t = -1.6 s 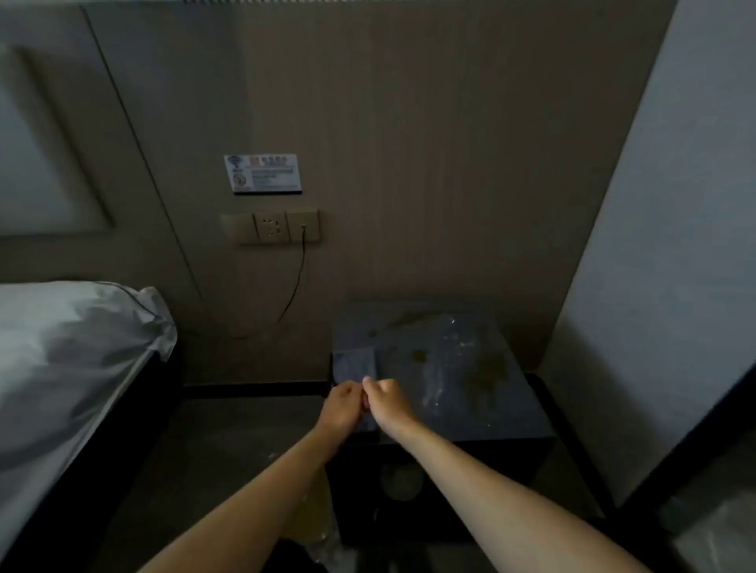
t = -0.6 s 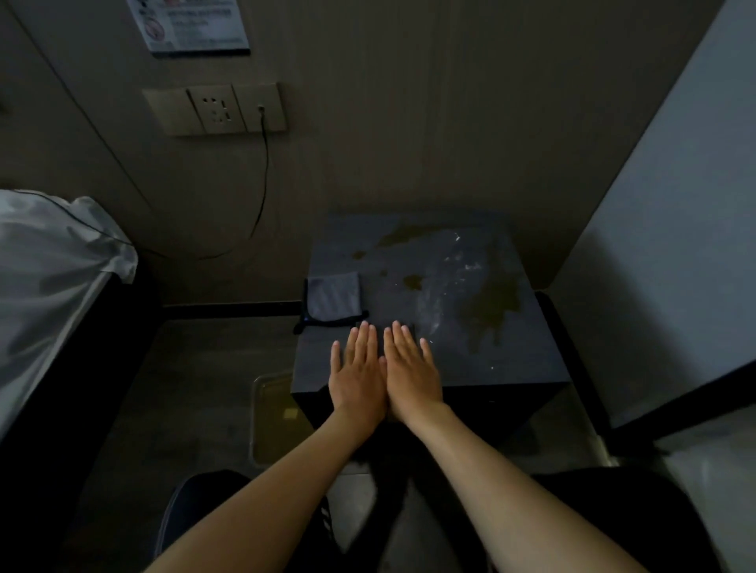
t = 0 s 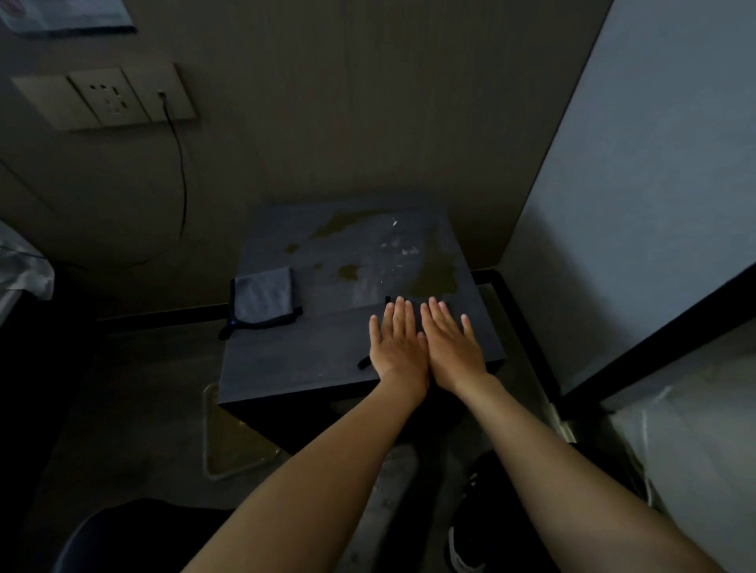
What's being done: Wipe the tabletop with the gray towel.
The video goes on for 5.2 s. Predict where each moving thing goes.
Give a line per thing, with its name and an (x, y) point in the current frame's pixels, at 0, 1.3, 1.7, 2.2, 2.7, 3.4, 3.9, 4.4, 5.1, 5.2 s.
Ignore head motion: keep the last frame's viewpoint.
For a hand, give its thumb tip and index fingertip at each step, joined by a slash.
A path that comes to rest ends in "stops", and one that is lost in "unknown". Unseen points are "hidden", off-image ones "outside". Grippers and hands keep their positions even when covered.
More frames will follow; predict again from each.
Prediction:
gray and blue two-sided towel: (413, 327) (393, 284) (365, 277) (308, 278) (261, 291) (269, 274) (367, 255) (441, 251) (429, 222) (421, 218)
folded gray towel with black trim: (262, 297) (262, 297) (261, 294) (263, 340) stops
left hand: (416, 330)/(402, 298) (384, 285)/(373, 256) (300, 304)/(270, 283) (290, 349)/(271, 333) (235, 315)/(231, 289) (263, 283)/(259, 254) (365, 270)/(361, 234) (436, 263)/(434, 228) (424, 233)/(421, 203) (416, 228)/(414, 200)
right hand: (422, 330)/(427, 301) (402, 284)/(411, 260) (364, 280)/(374, 255) (312, 282)/(313, 255) (262, 293)/(266, 268) (274, 283)/(275, 251) (368, 264)/(373, 232) (437, 263)/(445, 230) (429, 239)/(436, 204) (421, 235)/(428, 202)

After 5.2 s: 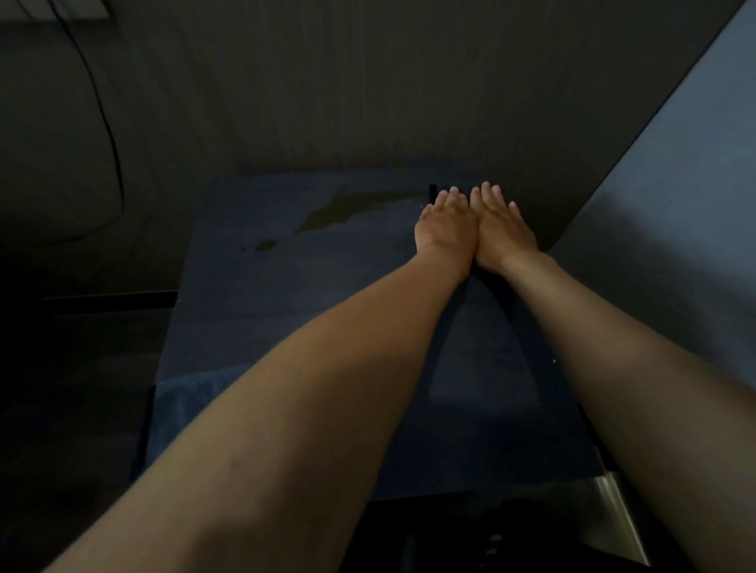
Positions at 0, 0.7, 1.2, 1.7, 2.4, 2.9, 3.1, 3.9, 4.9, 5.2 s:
gray and blue two-sided towel: (467, 210) (256, 221) (210, 223) (297, 188) (458, 179) (475, 194) (489, 241) (544, 457) (380, 366) (373, 290)
left hand: (459, 226)/(460, 181) (248, 238)/(241, 194) (203, 236)/(194, 193) (295, 201)/(288, 161) (454, 190)/(453, 151) (467, 210)/(469, 166) (483, 257)/(485, 207) (527, 500)/(542, 416) (366, 383)/(366, 321) (361, 313)/(361, 254)
right hand: (463, 235)/(479, 184) (255, 234)/(268, 188) (210, 235)/(217, 187) (299, 208)/(308, 158) (457, 200)/(468, 152) (480, 221)/(485, 167) (496, 253)/(502, 206) (540, 474)/(558, 404) (369, 390)/(395, 321) (364, 319)/(388, 254)

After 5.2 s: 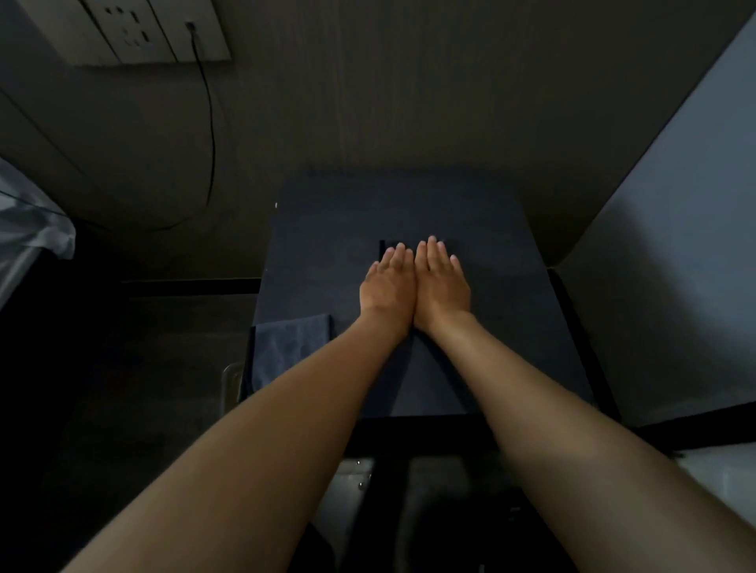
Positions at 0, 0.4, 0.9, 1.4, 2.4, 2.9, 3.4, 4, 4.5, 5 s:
gray and blue two-sided towel: (415, 268) (391, 197) (367, 193) (364, 274) (382, 377) (389, 335) (371, 262) (286, 285) (281, 271) (293, 209)
left hand: (404, 286)/(406, 239) (385, 206)/(385, 179) (359, 201)/(359, 175) (354, 283)/(355, 251) (378, 394)/(378, 341) (386, 354)/(384, 301) (364, 280)/(365, 235) (274, 285)/(278, 262) (268, 277)/(268, 251) (277, 212)/(280, 206)
right hand: (406, 292)/(428, 240) (393, 229)/(404, 176) (371, 225)/(378, 172) (364, 295)/(375, 246) (377, 395)/(392, 340) (382, 363)/(397, 301) (370, 292)/(378, 234) (282, 286)/(284, 250) (281, 288)/(285, 239) (294, 229)/(291, 182)

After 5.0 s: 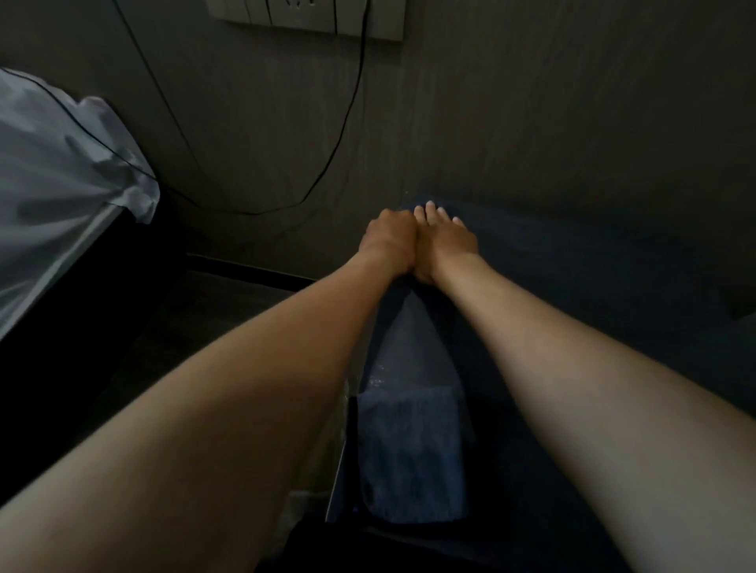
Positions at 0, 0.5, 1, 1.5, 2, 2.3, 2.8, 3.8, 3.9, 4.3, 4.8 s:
gray and blue two-sided towel: (419, 234) (439, 224) (458, 214) (503, 296) (552, 436) (565, 488) (720, 553) (668, 281) (662, 264) (662, 251) (713, 389)
left hand: (403, 235)/(404, 226) (420, 201)/(418, 195) (451, 230)/(458, 186) (500, 321)/(511, 264) (536, 465)/(557, 404) (547, 513)/(566, 449) outside/(729, 512) (650, 304)/(671, 252) (652, 284)/(670, 236) (655, 277)/(674, 225) (695, 424)/(715, 352)
right hand: (414, 258)/(421, 201) (434, 223)/(436, 181) (461, 259)/(468, 193) (500, 347)/(516, 269) (544, 484)/(580, 403) (564, 542)/(603, 458) outside (661, 326)/(690, 257) (658, 310)/(683, 240) (654, 298)/(676, 230) (691, 437)/(731, 355)

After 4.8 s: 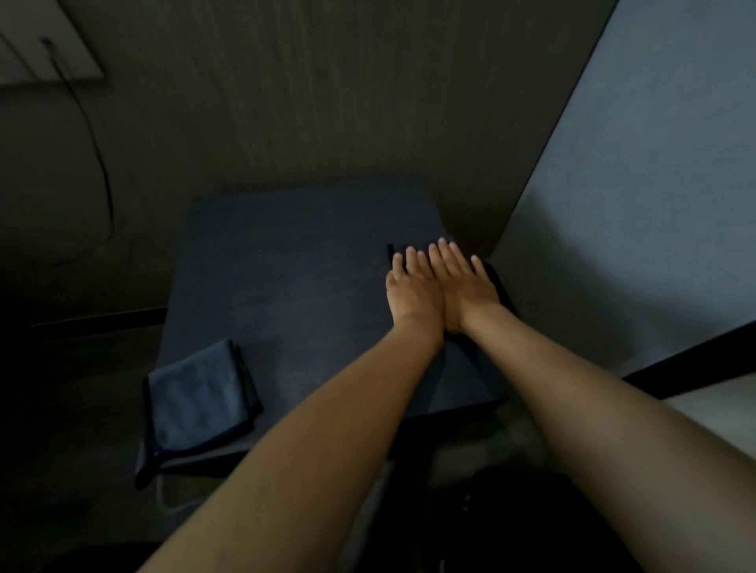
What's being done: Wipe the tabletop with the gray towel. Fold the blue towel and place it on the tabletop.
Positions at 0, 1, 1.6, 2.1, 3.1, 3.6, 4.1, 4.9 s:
gray and blue two-sided towel: (429, 272) (436, 403) (414, 415) (355, 434) (349, 453) (362, 431) (343, 406) (362, 405)
left hand: (423, 299)/(417, 246) (425, 443)/(430, 379) (391, 415)/(390, 409) (353, 404)/(346, 434) (325, 466)/(340, 432) (300, 478)/(297, 430) (257, 403)/(241, 406) (228, 434)/(244, 358)
right hand: (431, 309)/(436, 244) (431, 454)/(446, 358) (422, 430)/(426, 400) (354, 439)/(371, 429) (376, 342)/(364, 372) (420, 419)/(379, 386) (448, 364)/(433, 340) (459, 308)/(447, 291)

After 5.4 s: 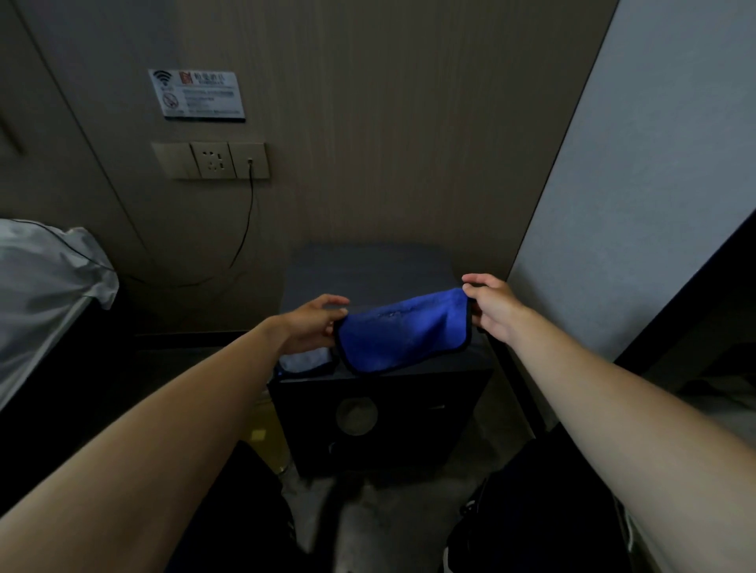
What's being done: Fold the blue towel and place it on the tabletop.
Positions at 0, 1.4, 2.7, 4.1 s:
gray and blue two-sided towel: (404, 331) (377, 315) (402, 314) (428, 310)
left hand: (347, 317)/(352, 306) (388, 267)/(395, 262) (376, 302)/(379, 291) (408, 312)/(400, 302)
right hand: (464, 289)/(460, 278) (390, 325)/(389, 316) (421, 305)/(433, 279) (441, 302)/(445, 291)

